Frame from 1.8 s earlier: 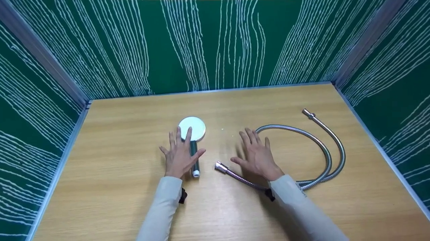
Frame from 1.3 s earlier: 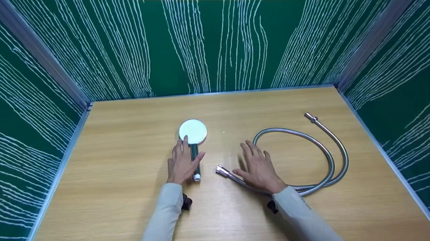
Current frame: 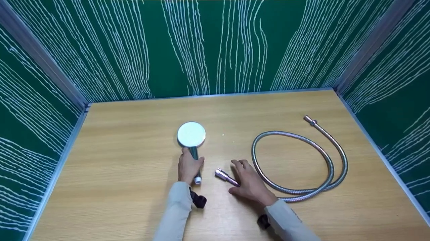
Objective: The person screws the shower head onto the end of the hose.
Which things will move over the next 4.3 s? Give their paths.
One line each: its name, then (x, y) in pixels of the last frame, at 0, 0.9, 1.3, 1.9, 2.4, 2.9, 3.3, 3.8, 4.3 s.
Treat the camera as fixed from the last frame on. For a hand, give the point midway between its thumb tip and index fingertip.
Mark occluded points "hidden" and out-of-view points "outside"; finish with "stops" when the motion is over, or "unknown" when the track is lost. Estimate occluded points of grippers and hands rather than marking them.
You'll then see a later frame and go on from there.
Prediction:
chrome shower head with round white face: (192, 143) (192, 143) (193, 143) (198, 144) (194, 145) (188, 145) (187, 143) (182, 145) (180, 146)
left hand: (204, 151) (206, 153) (208, 155) (212, 156) (205, 152) (199, 155) (200, 151) (196, 151) (194, 151)

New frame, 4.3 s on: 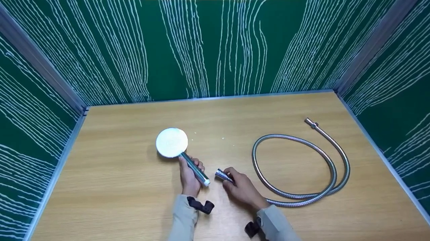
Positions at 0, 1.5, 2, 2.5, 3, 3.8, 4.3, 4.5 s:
chrome shower head with round white face: (179, 150) (176, 150) (172, 156) stops

